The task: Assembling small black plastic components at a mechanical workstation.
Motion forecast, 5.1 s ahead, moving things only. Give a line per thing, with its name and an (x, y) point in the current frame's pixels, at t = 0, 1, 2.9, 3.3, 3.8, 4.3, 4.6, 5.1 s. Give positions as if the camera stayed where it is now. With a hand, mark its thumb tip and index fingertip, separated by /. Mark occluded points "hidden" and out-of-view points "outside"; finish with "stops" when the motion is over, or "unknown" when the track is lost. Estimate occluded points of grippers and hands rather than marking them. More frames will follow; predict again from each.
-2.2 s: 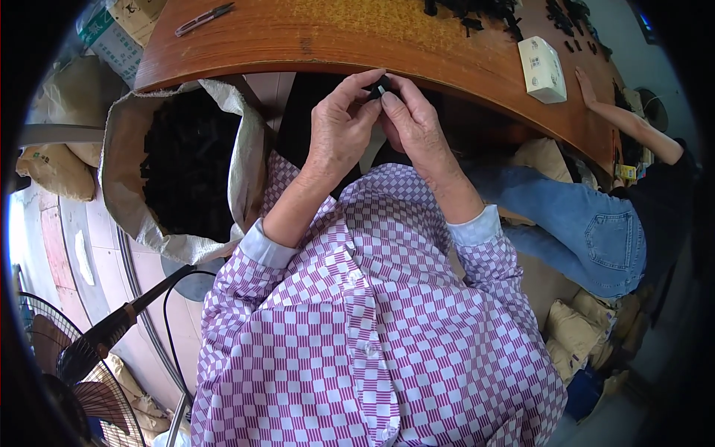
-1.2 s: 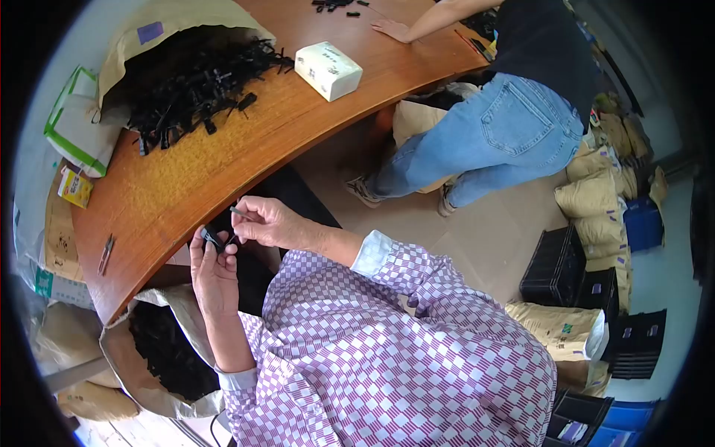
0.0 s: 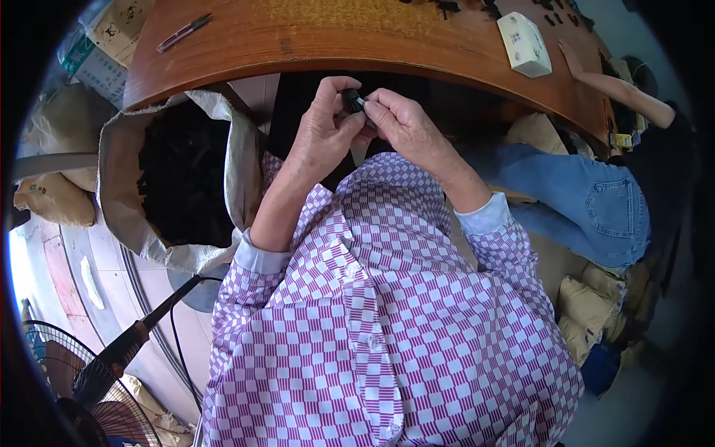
small metal blade tool: (361, 102) (456, 12) (361, 118) (363, 105) (370, 85) (374, 95) (376, 100) (361, 110)
small black plastic part: hidden hidden (351, 118) (351, 107) (335, 111) (358, 117) (361, 118) (358, 106)
left hand: (362, 113)/(359, 90) (158, 124)/(137, 106) (360, 131)/(355, 111) (355, 116)/(352, 95) (324, 102)/(339, 80) (364, 125)/(367, 95) (365, 127)/(367, 101) (356, 121)/(360, 93)
right hand: (368, 105)/(363, 116) (445, 14)/(456, 20) (368, 122)/(364, 123) (366, 112)/(357, 106) (365, 96)/(356, 96) (367, 111)/(358, 110) (373, 109)/(362, 104) (370, 114)/(352, 105)

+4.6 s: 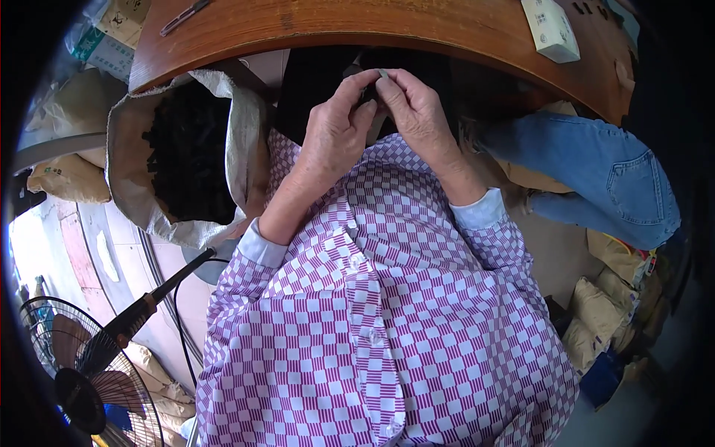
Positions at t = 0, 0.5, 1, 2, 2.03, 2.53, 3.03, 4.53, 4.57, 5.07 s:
small metal blade tool: (383, 75) (367, 86) (330, 76) (329, 76) (329, 76) (329, 76) (353, 91) (388, 89) (389, 88) (361, 85)
small black plastic part: (368, 94) (364, 81) (329, 70) hidden hidden hidden hidden hidden hidden hidden
small black plastic part: hidden hidden hidden outside outside (357, 98) (338, 89) (370, 113) (370, 113) (350, 80)
left hand: (371, 104)/(375, 76) (362, 97)/(367, 67) (326, 87)/(328, 52) (191, 90)/(179, 76) (201, 81)/(198, 66) (325, 76)/(363, 76) (357, 100)/(344, 78) (364, 107)/(382, 83) (366, 108)/(383, 84) (347, 96)/(350, 66)
right hand: (379, 84)/(369, 79) (376, 89)/(359, 80) (337, 78)/(319, 65) outside outside (378, 102)/(352, 75) (363, 94)/(357, 96) (383, 102)/(366, 91) (382, 104)/(365, 93) (374, 86)/(350, 85)

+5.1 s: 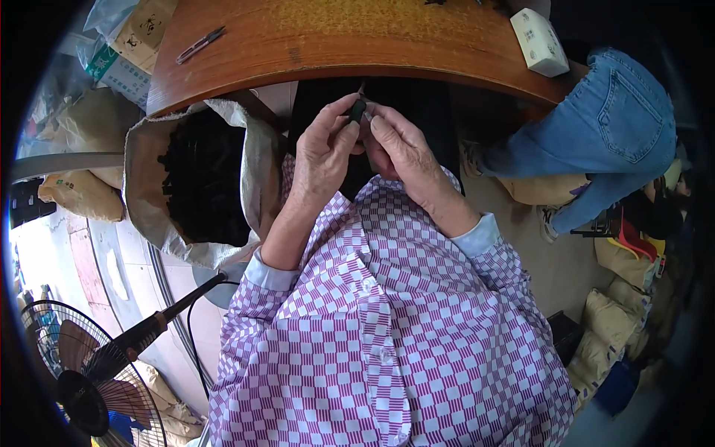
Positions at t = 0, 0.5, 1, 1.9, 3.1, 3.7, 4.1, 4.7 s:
small metal blade tool: (368, 115) (354, 113) (372, 56) outside (388, 106) (375, 113) (374, 107) (393, 106)
small black plastic part: (356, 111) (353, 109) (201, 136) hidden hidden hidden hidden hidden
small black plastic part: hidden hidden hidden outside (372, 102) (369, 114) (339, 100) (376, 133)
left hand: (355, 126)/(357, 97) (350, 124)/(351, 94) (213, 140)/(202, 118) (323, 49)/(329, 47) (388, 113)/(381, 95) (370, 125)/(371, 105) (342, 110)/(343, 83) (374, 126)/(389, 106)
right hand: (379, 116)/(357, 115) (359, 115)/(345, 107) (417, 20)/(423, 10) outside (395, 109)/(389, 110) (379, 118)/(375, 113) (377, 111)/(372, 106) (384, 118)/(373, 119)

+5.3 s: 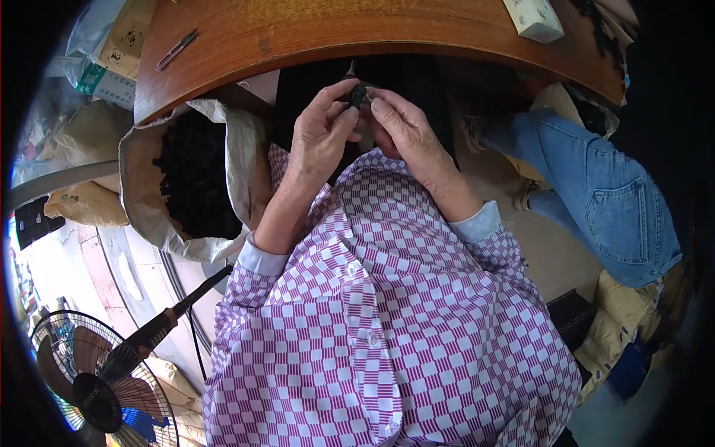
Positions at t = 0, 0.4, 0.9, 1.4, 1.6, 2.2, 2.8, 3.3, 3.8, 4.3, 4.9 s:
small metal blade tool: (370, 99) (359, 97) (392, 29) outside (382, 43) (372, 97) (350, 105) (342, 102) (365, 102) (373, 98) (348, 115)
small black plastic part: (356, 97) (355, 95) (210, 113) hidden hidden hidden hidden hidden hidden hidden hidden
small black plastic part: hidden hidden outside outside (337, 43) (349, 104) (339, 98) (333, 99) (322, 97) (358, 121) (336, 114)
left hand: (355, 111)/(357, 85) (354, 111)/(355, 83) (218, 125)/(207, 104) (255, 104)/(214, 77) (345, 84)/(312, 28) (360, 116)/(354, 83) (345, 113)/(347, 87) (341, 113)/(342, 86) (326, 102)/(327, 82) (353, 120)/(361, 98) (349, 125)/(346, 102)
right hand: (379, 98)/(358, 95) (365, 104)/(349, 91) (339, 26)/(343, 13) outside (384, 55)/(395, 64) (378, 99)/(365, 113) (357, 106)/(346, 98) (346, 104)/(336, 94) (364, 106)/(359, 100) (367, 112)/(364, 117) (355, 118)/(350, 126)

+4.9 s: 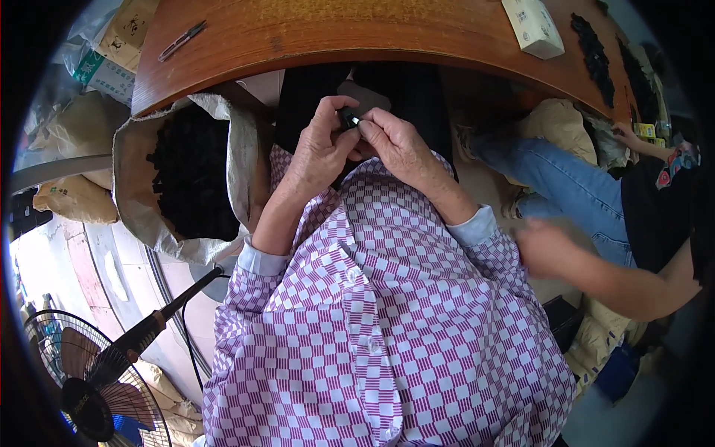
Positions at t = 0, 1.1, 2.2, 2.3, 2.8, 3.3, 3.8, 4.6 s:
small metal blade tool: (355, 120) (354, 128) outside outside (348, 108) (370, 126) (374, 128) (362, 126)
small black plastic part: hidden hidden outside outside (340, 117) (355, 126) (357, 136) (347, 126)
left hand: (356, 130)/(354, 106) (352, 135)/(349, 117) (214, 123)/(201, 107) (225, 120)/(213, 102) (354, 130)/(331, 86) (369, 149)/(360, 117) (364, 153)/(363, 125) (359, 135)/(352, 118)
right hand: (363, 123)/(357, 131) (358, 131)/(354, 137) outside outside (365, 121)/(364, 130) (367, 137)/(371, 149) (363, 138)/(365, 130) (369, 130)/(363, 133)

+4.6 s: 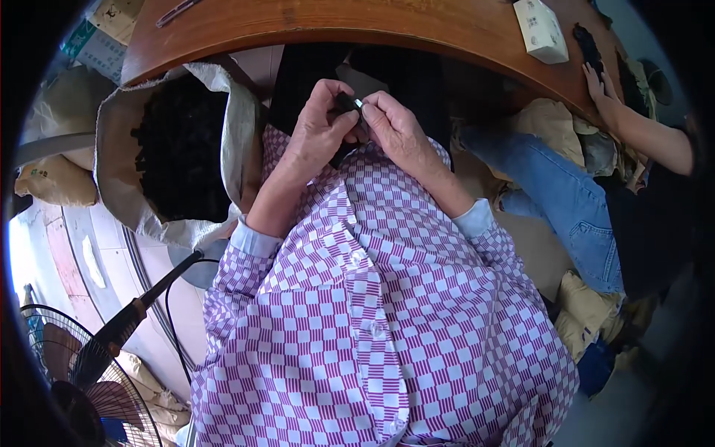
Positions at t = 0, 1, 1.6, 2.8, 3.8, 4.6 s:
small metal blade tool: (359, 104) (355, 89) (371, 92) (367, 95) (355, 99) outside
left hand: (355, 113)/(350, 95) (347, 104)/(346, 81) (341, 96)/(350, 79) (352, 118)/(366, 104) (349, 108)/(353, 83) (201, 103)/(186, 82)
right hand: (366, 107)/(359, 112) (357, 100)/(357, 104) (376, 100)/(372, 92) (368, 112)/(357, 111) (361, 102)/(347, 90) outside

